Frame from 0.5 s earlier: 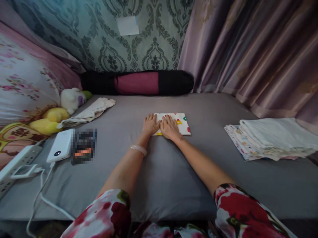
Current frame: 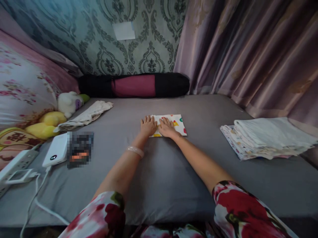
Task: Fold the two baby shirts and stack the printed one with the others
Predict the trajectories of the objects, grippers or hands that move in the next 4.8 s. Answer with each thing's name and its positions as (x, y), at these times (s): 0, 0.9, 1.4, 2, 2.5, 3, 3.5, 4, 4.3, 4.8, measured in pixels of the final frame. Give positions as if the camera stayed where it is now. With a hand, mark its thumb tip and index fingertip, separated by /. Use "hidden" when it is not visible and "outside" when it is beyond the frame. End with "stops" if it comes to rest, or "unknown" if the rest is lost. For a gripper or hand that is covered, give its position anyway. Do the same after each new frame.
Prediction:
left hand: (156, 122)/(154, 117) (162, 121)/(158, 114) (163, 122)/(158, 117) (157, 123)/(154, 117) (156, 122)/(152, 117) (163, 123)/(162, 116) (162, 122)/(163, 119) (153, 117)/(153, 115) (153, 117)/(152, 116) (152, 113)/(153, 110)
right hand: (160, 125)/(160, 119) (166, 122)/(167, 115) (166, 121)/(169, 116) (170, 123)/(172, 116) (170, 121)/(173, 116) (167, 122)/(167, 115) (166, 123)/(163, 118) (173, 118)/(169, 117) (172, 117)/(169, 116) (174, 113)/(172, 113)

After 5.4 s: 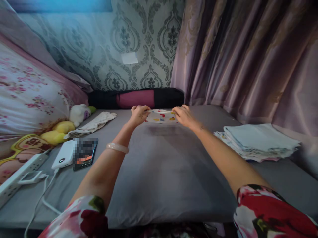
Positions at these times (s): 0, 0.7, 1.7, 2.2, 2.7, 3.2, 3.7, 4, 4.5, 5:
baby shirt with colorful letter print: (162, 117) (161, 137) stops
left hand: (148, 114)/(150, 113) (145, 149)/(152, 148) (160, 134)/(159, 128) (160, 134)/(160, 129) (160, 134)/(160, 129) (160, 134)/(161, 129) (160, 134)/(157, 126) (160, 134)/(155, 129) (160, 134)/(152, 127) (160, 133)/(153, 130)
right hand: (176, 114)/(171, 114) (177, 148)/(171, 149) (162, 135)/(161, 128) (162, 135)/(161, 129) (162, 134)/(161, 129) (162, 135)/(161, 129) (163, 134)/(164, 126) (163, 135)/(167, 128) (163, 134)/(171, 126) (165, 132)/(170, 129)

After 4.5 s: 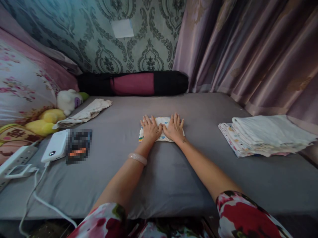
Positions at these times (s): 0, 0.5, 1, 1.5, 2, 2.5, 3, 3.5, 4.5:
left hand: (160, 125)/(152, 117) (160, 124)/(152, 120) (156, 126)/(152, 120) (157, 125)/(152, 120) (145, 129)/(143, 125) (142, 131)/(141, 126) (137, 133)/(139, 126) (136, 135)/(138, 127) (138, 130)/(139, 126)
right hand: (164, 125)/(172, 116) (166, 123)/(172, 119) (168, 124)/(172, 119) (162, 123)/(164, 117) (159, 126)/(161, 119) (152, 125)/(155, 119) (149, 125)/(152, 118) (146, 126)/(149, 120) (143, 124)/(144, 119)

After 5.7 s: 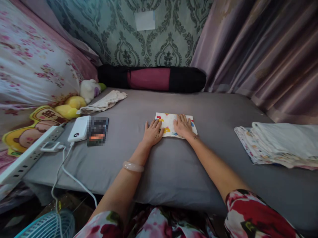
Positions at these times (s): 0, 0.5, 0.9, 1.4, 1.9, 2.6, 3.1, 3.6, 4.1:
baby shirt with colorful letter print: (174, 126) (174, 126) (174, 126) (174, 126) (174, 126) (175, 126) (182, 124) (252, 120) (315, 131)
left hand: (163, 129)/(163, 123) (163, 129)/(163, 123) (163, 129)/(163, 122) (163, 129)/(163, 123) (156, 121)/(153, 121) unknown
right hand: (175, 120)/(178, 115) (176, 121)/(178, 116) (182, 121)/(186, 116) (184, 122)/(185, 117) (196, 124)/(196, 126) (191, 124)/(192, 124) (196, 120)/(197, 121) (271, 114)/(271, 114) outside

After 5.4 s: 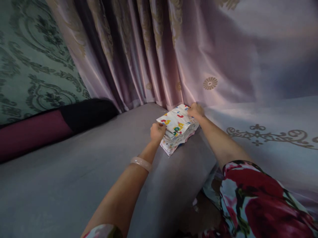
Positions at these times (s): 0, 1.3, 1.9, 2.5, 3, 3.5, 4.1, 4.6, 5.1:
baby shirt with colorful letter print: (177, 120) (103, 149) stops
left hand: (165, 126)/(164, 126) (111, 161)/(105, 156) (76, 177)/(73, 171) (75, 178)/(73, 172) (61, 188)/(68, 179) outside outside outside (4, 179)/(11, 174)
right hand: (190, 109)/(190, 109) (171, 115)/(173, 112) unknown

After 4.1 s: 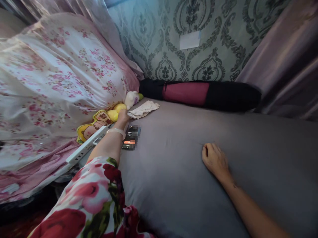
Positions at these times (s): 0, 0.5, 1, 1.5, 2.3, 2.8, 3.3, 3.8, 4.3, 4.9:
pale white long-sleeved baby shirt: (143, 110) (150, 107) (160, 115) (182, 128) (188, 130) (207, 132) (221, 156) (217, 159) (213, 159) (214, 155)
left hand: (129, 115)/(128, 113) (146, 107)/(148, 104) (176, 115)/(178, 114) (210, 136)/(213, 134) (185, 144)/(189, 134) (184, 132)/(187, 128) (196, 136)/(195, 140) (199, 143)/(196, 143) (200, 145)/(197, 144) (201, 140)/(198, 142)
right hand: (205, 148)/(205, 151) (205, 148)/(204, 151) (206, 149)/(204, 150) (204, 150)/(201, 139) (213, 145)/(211, 135) (250, 137)/(247, 131) (265, 158)/(252, 147) (245, 154)/(237, 150) (220, 154)/(217, 149) (228, 146)/(226, 149)

